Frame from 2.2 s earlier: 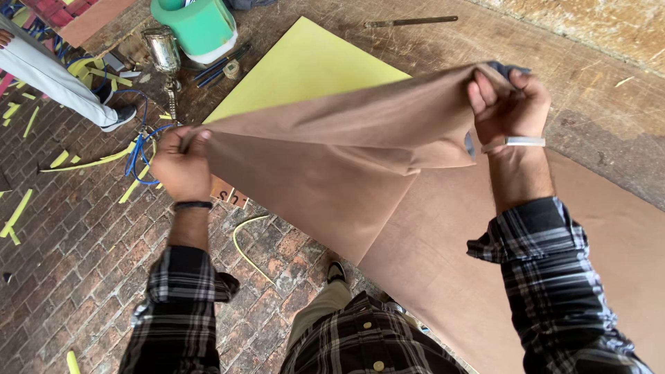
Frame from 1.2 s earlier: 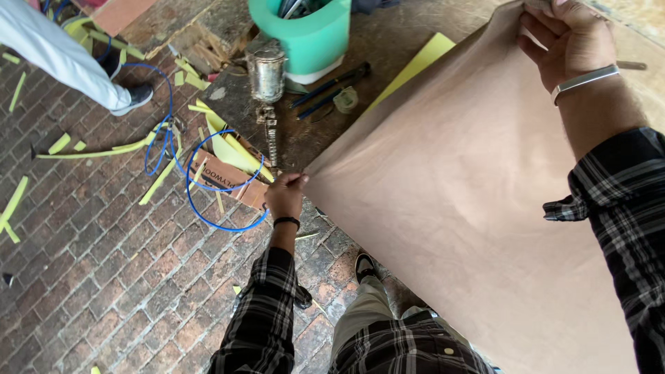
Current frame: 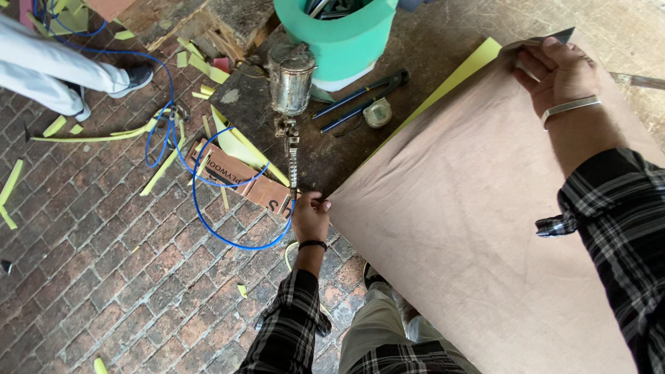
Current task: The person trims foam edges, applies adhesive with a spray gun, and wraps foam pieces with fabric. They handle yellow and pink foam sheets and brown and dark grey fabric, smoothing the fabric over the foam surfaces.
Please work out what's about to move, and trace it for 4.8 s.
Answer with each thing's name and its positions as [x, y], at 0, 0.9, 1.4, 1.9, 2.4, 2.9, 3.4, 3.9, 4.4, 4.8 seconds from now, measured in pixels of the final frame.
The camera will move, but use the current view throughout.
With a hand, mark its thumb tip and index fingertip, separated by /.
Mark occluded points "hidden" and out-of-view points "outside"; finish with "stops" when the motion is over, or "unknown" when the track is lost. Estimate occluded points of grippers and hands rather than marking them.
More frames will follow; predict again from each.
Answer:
brown fabric sheet with dark grey backing: [494, 229] [569, 246] [562, 224] [546, 207] [543, 238] [546, 267] [549, 268] [537, 232] [515, 202] [496, 202]
left hand: [325, 200]/[319, 194] [442, 179]/[426, 145] [490, 177]/[522, 156] [506, 122]/[522, 82] [503, 108]/[513, 70] [486, 110]/[486, 76] [480, 112]/[465, 72] [484, 115]/[474, 78] [452, 157]/[440, 115] [416, 199]/[407, 161]
right hand: [549, 42]/[541, 38] [492, 149]/[489, 151] [460, 119]/[476, 117] [486, 79]/[481, 77] [541, 145]/[583, 127] [576, 218]/[621, 206] [608, 214]/[654, 207] [481, 131]/[498, 107] [468, 93]/[491, 70] [471, 89]/[492, 66]

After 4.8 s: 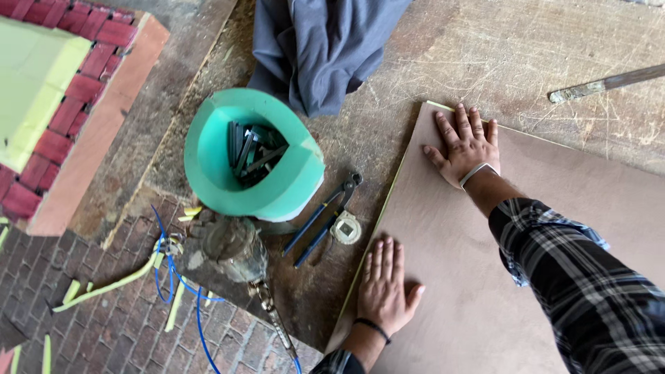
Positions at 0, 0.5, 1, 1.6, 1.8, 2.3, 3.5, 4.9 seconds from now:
brown fabric sheet with dark grey backing: [509, 265] [539, 269] [587, 308] [603, 323] [641, 350] [647, 348] [612, 346] outside
left hand: [421, 283]/[393, 244] [394, 307]/[367, 266] [388, 314]/[362, 281] [382, 305]/[356, 274] [379, 308]/[352, 278] [523, 322]/[519, 275] [555, 207]/[552, 162] outside
right hand: [427, 146]/[439, 112] [429, 210]/[445, 173] [435, 354]/[445, 311] outside/[571, 355] outside [615, 344]/[663, 321] outside outside

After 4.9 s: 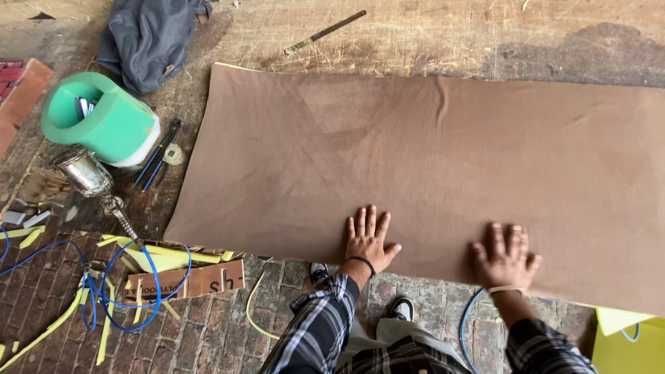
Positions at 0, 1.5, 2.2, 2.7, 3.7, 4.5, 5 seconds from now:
brown fabric sheet with dark grey backing: [426, 177] [421, 176] [317, 171] [314, 162] [323, 167] [289, 169] [289, 169]
metal adhesive spray gun: [91, 180] [91, 180] [91, 180] [91, 180] [127, 187] [365, 125] [447, 97]
blue air hose: [130, 328] [130, 328] [130, 328] [130, 328] [130, 328] [294, 274] [363, 263]
left hand: [399, 247]/[387, 211] [399, 247]/[385, 212] [215, 191]/[213, 194] [210, 192]/[207, 188] [176, 238]/[162, 231] [335, 238]/[335, 218] [348, 262]/[341, 267]
right hand: [475, 244]/[498, 223] [538, 217]/[552, 207] [306, 220]/[305, 216] [278, 199]/[286, 187] [241, 210]/[255, 194] [346, 176]/[376, 155] [417, 144]/[437, 134]

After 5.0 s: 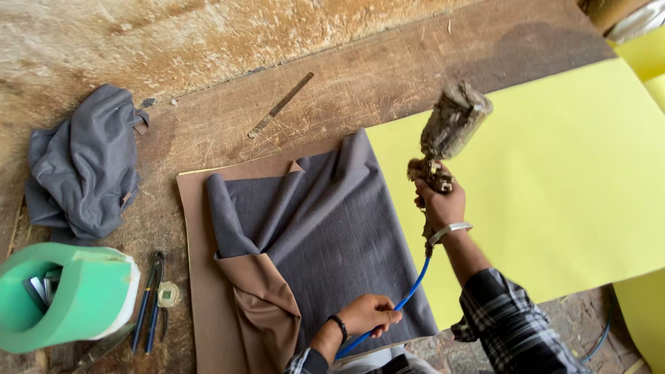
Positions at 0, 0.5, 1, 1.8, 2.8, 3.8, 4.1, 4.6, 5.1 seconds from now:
metal adhesive spray gun: [447, 140] [507, 101] outside outside outside [541, 303] [557, 235] [586, 248] [632, 169]
blue air hose: [400, 304] [433, 293] [504, 267] [534, 254] [569, 365] outside [441, 362] [474, 372] [467, 323]
left hand: [398, 317]/[392, 325] [423, 302]/[413, 319] [502, 294]/[499, 303] [510, 292]/[509, 294] [539, 340]/[534, 330] outside [380, 371]/[374, 359] [417, 357]/[410, 347] [418, 336]/[410, 331]
right hand: [418, 181]/[430, 165] [469, 151]/[480, 138] [594, 117]/[600, 113] outside outside [515, 332]/[514, 301] [508, 264]/[511, 238] [547, 282]/[548, 259] [560, 215]/[573, 185]

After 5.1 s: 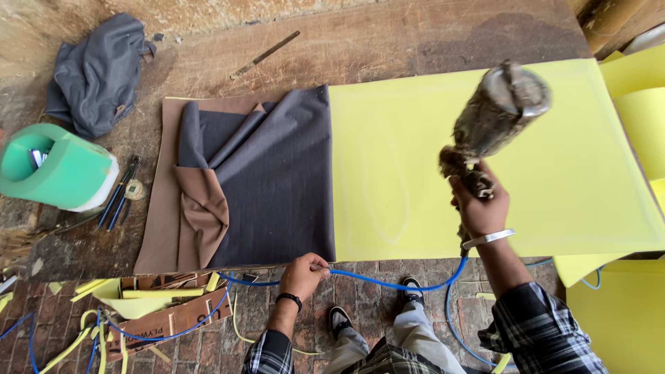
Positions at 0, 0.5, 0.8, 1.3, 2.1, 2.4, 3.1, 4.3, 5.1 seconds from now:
metal adhesive spray gun: [486, 130] [509, 199] [569, 147] [584, 224] outside [654, 220] outside [410, 146] [102, 204]
blue air hose: [390, 285] [414, 328] [429, 292] [459, 349] [497, 314] [501, 359] [506, 307] [346, 308] [184, 343]
left hand: [328, 272]/[324, 267] [359, 278]/[355, 273] [365, 268]/[361, 266] [407, 286]/[404, 278] [431, 279]/[426, 272] [442, 295]/[440, 285] [434, 280]/[429, 275] [288, 310]/[279, 307] [146, 357]/[145, 353]
right hand: [455, 180]/[475, 157] [482, 240]/[498, 220] [518, 191]/[531, 176] [551, 266]/[557, 256] [633, 218]/[647, 206] [610, 261]/[622, 246] outside [399, 186]/[402, 167] [128, 240]/[134, 231]

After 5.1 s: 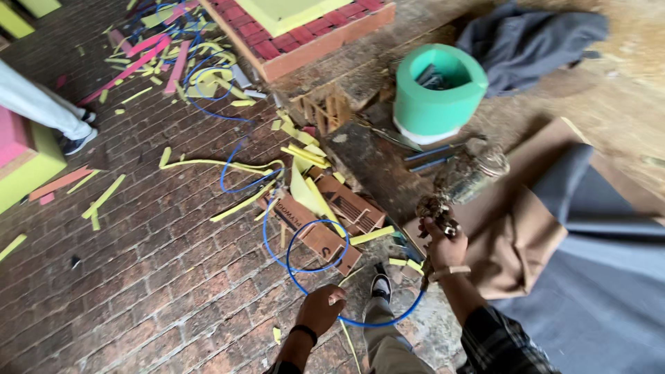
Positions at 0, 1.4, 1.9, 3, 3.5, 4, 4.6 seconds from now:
metal adhesive spray gun: [462, 187] [412, 144] [394, 194] hidden hidden hidden hidden
blue air hose: [364, 324] [289, 245] outside stops
left hand: [340, 303]/[339, 296] [275, 223]/[256, 208] [123, 216]/[144, 214] [65, 256]/[77, 252] [18, 262]/[31, 257] outside outside
right hand: [429, 220]/[433, 215] [399, 189]/[425, 187] [346, 205]/[356, 203] [194, 223]/[198, 221] [157, 221]/[165, 221] [61, 168]/[73, 166] outside/[12, 50]

